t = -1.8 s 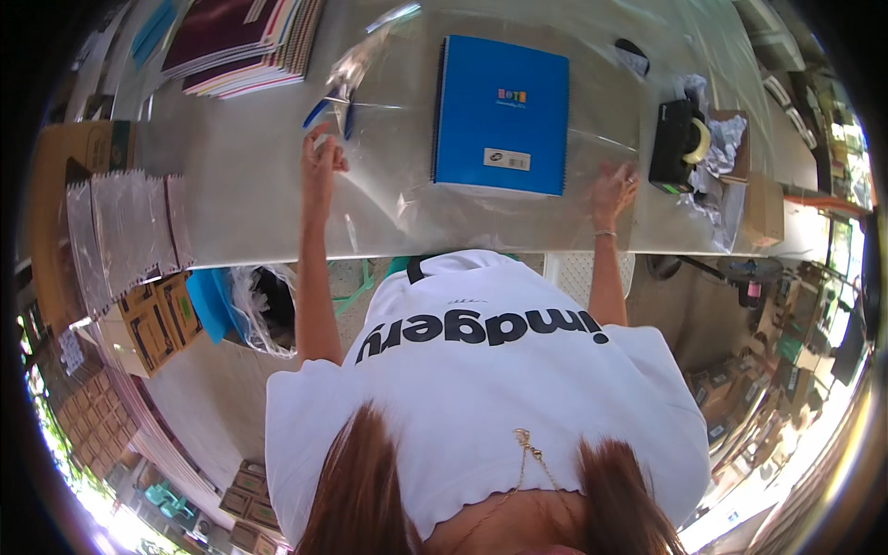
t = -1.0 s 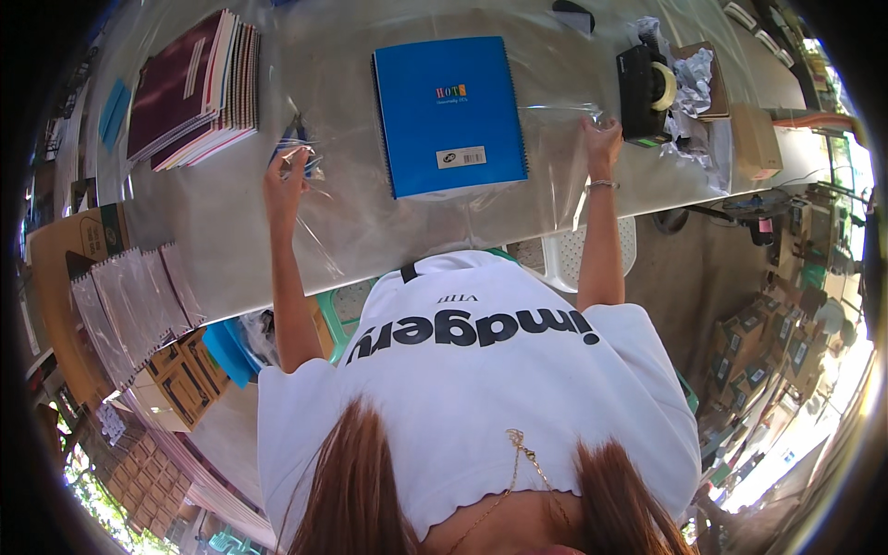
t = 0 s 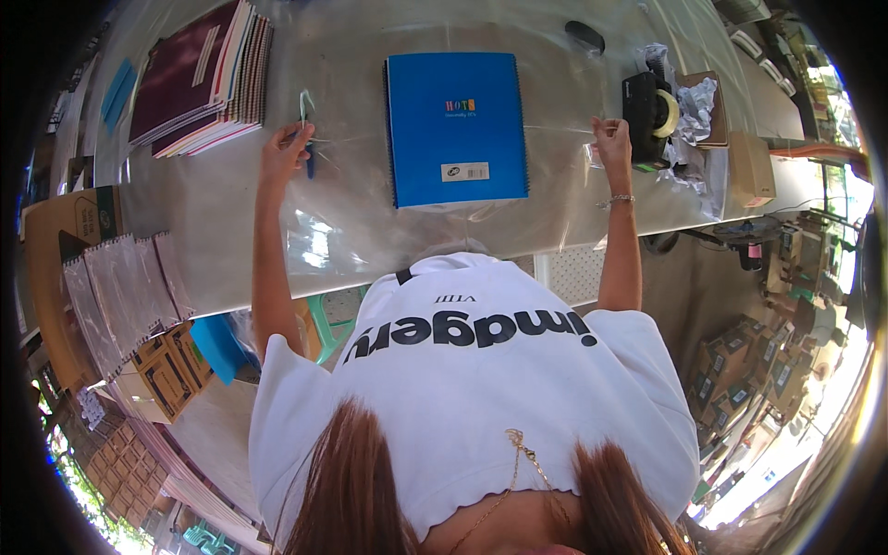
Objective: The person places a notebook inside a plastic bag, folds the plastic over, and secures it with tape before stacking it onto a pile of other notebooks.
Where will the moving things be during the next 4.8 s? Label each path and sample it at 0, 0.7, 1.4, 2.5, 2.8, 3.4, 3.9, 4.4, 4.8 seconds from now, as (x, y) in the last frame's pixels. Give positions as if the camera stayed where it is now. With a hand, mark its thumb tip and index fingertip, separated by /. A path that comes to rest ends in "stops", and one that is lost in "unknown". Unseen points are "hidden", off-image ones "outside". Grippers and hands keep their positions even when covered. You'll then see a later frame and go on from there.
left hand: (313, 125)/(306, 125) (365, 89)/(362, 108) (458, 111)/(456, 119) (487, 166)/(474, 89) (476, 148)/(460, 74) (435, 131)/(428, 96) (433, 130)/(424, 95) (439, 135)/(430, 99) (440, 135)/(430, 98)
right hand: (595, 125)/(603, 130) (566, 100)/(560, 105) (474, 109)/(473, 123) (475, 108)/(470, 119) (477, 136)/(463, 103) (665, 158)/(670, 158) (666, 159)/(661, 161) (626, 157)/(624, 164) (431, 113)/(445, 114)

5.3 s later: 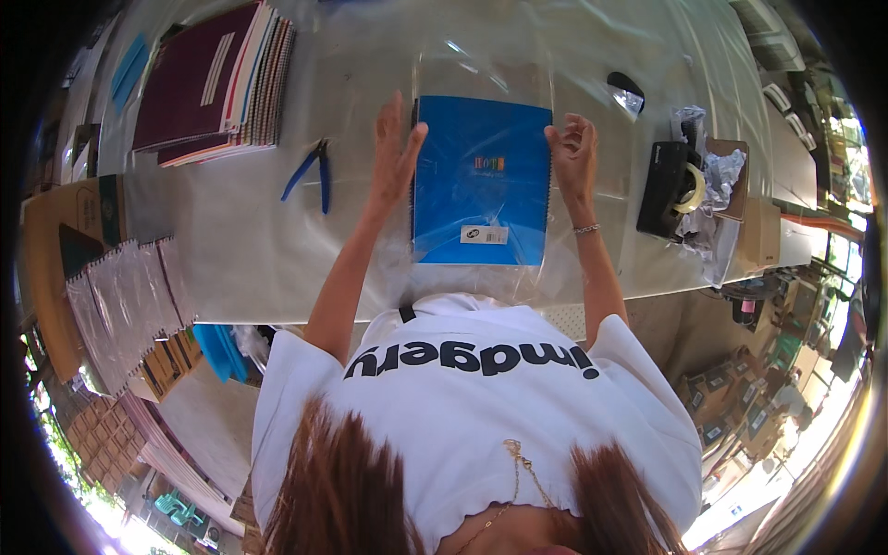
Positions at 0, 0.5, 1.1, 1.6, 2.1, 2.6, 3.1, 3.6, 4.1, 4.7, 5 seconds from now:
left hand: (430, 133)/(396, 97) (457, 120)/(430, 68) (445, 92)/(443, 102) (502, 115)/(491, 93) (521, 119)/(493, 106) (476, 109)/(458, 84) (478, 109)/(482, 102) (452, 129)/(486, 110) (452, 138)/(486, 113) (466, 145)/(492, 121) (457, 101)/(456, 74)
right hand: (535, 131)/(562, 120) (517, 125)/(542, 93) (513, 100)/(509, 107) (503, 101)/(507, 103) (480, 68)/(483, 66) (490, 93)/(485, 87) (547, 123)/(549, 107) (677, 218)/(672, 217) (659, 246)/(659, 245) (498, 113)/(505, 124) (501, 133)/(527, 147)

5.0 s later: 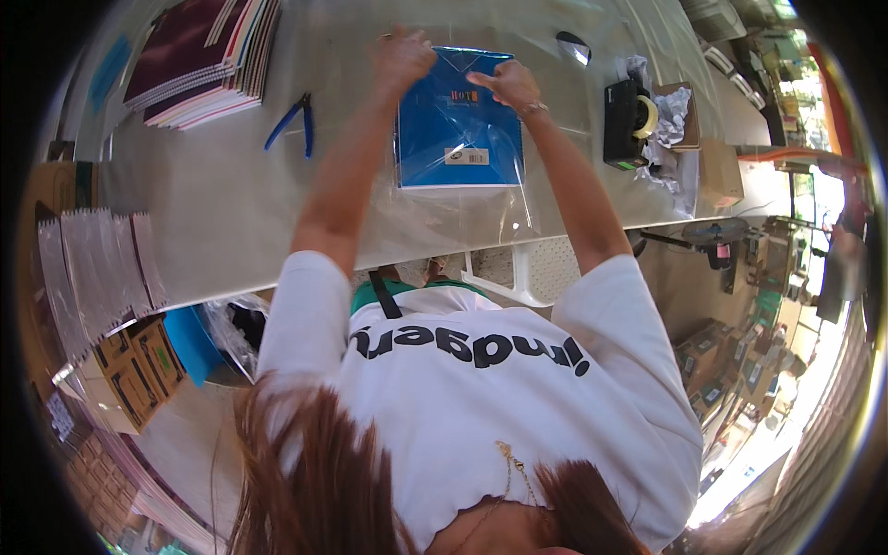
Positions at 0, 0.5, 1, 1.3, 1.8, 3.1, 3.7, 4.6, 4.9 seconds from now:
left hand: (424, 54)/(421, 35) (429, 264)/(460, 240) (371, 190)/(406, 146) (404, 202)/(433, 145) (425, 194)/(425, 139) (420, 222)/(444, 191) (428, 206)/(427, 188) (445, 175)/(440, 172) (449, 165)/(448, 165)
right hand: (466, 76)/(491, 89) (498, 259)/(474, 235) (524, 198)/(508, 154) (495, 200)/(481, 148) (480, 190)/(480, 150) (463, 233)/(454, 214) (472, 198)/(472, 193) (573, 146)/(582, 139) (643, 145)/(637, 147)

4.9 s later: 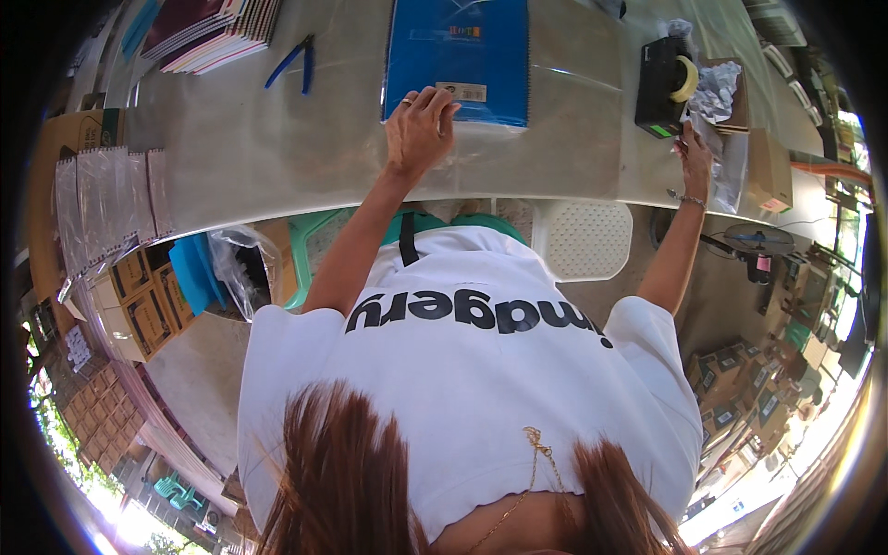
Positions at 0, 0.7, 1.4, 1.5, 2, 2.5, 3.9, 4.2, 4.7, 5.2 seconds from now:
blue-backed spiral notebook bundle: (459, 55) (459, 55) (459, 55) (459, 55) (483, 47) (215, 18) (50, 248) stops
maroon and blue spiral notebook bundle: (194, 22) (194, 22) (194, 22) (194, 22) (194, 22) (194, 22) (205, 7) (222, 30) (270, 14) (495, 98)
clear plastic wrapping sheet: (459, 58) (461, 58) (457, 55) (457, 55) (483, 48) (220, 15) (50, 248) stops
left hand: (450, 104)/(448, 104) (458, 96)/(439, 96) (453, 111)/(448, 80) (431, 130)/(416, 98) (430, 103)/(464, 105) (193, 157)/(254, 104) (219, 65)/(184, 48) (201, 74)/(174, 71) (226, 77)/(200, 54) (409, 128)/(393, 76)
right hand: (686, 121)/(680, 124) (641, 139)/(641, 144) (476, 84)/(500, 79) (491, 71)/(515, 65) outside unknown

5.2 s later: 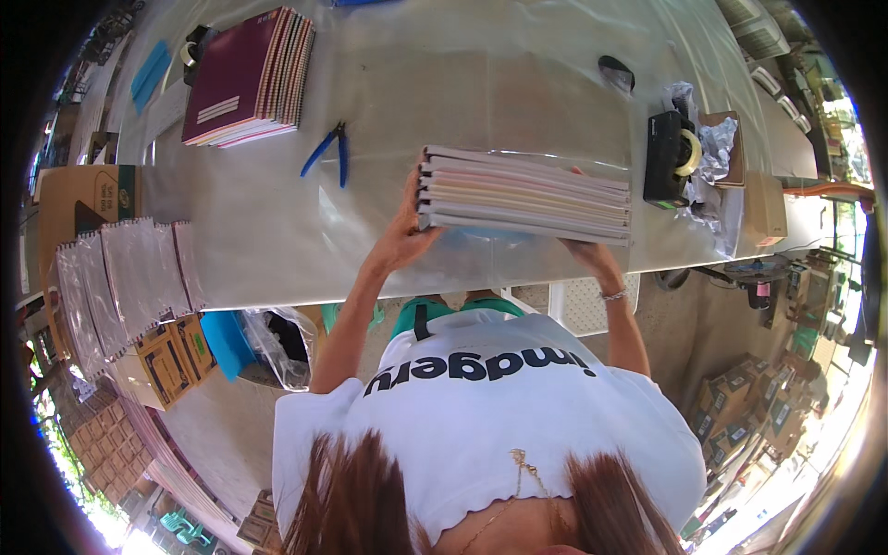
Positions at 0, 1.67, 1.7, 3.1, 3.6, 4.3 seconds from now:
maroon and blue spiral notebook bundle: (524, 197) (490, 151) stops
clear plastic wrapping sheet: hidden hidden hidden (398, 220) (411, 202) (460, 181)
left hand: (447, 226)/(428, 173) (449, 137)/(432, 139) (449, 137)/(433, 139) (344, 222)/(332, 217) (364, 207)/(357, 191) (339, 203)/(337, 184)
right hand: (555, 219)/(564, 191) (539, 151)/(538, 154) (538, 151)/(538, 154) (345, 144)/(353, 120) (341, 125)/(351, 110) (556, 117)/(571, 104)

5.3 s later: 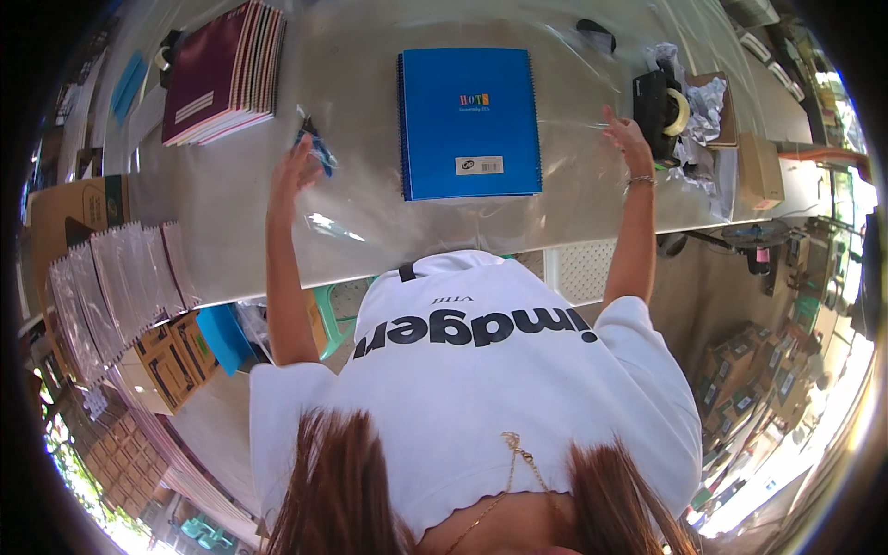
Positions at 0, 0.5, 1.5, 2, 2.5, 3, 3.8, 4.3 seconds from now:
clear plastic wrapping sheet: (465, 139) (463, 134) (461, 115) (462, 120) (463, 122) (465, 127) (454, 127) (462, 131)
left hand: (309, 146)/(308, 148) (338, 101)/(348, 96) (466, 98)/(461, 106) (433, 122)/(448, 99) (483, 158)/(473, 79) (493, 161)/(482, 79) (440, 126)/(432, 95) (443, 122)/(432, 91)
right hand: (599, 109)/(611, 121) (582, 95)/(578, 92) (485, 96)/(483, 108) (480, 97)/(479, 110) (489, 89)/(487, 100) (483, 106)/(479, 114) (545, 99)/(560, 74) (667, 146)/(662, 148)

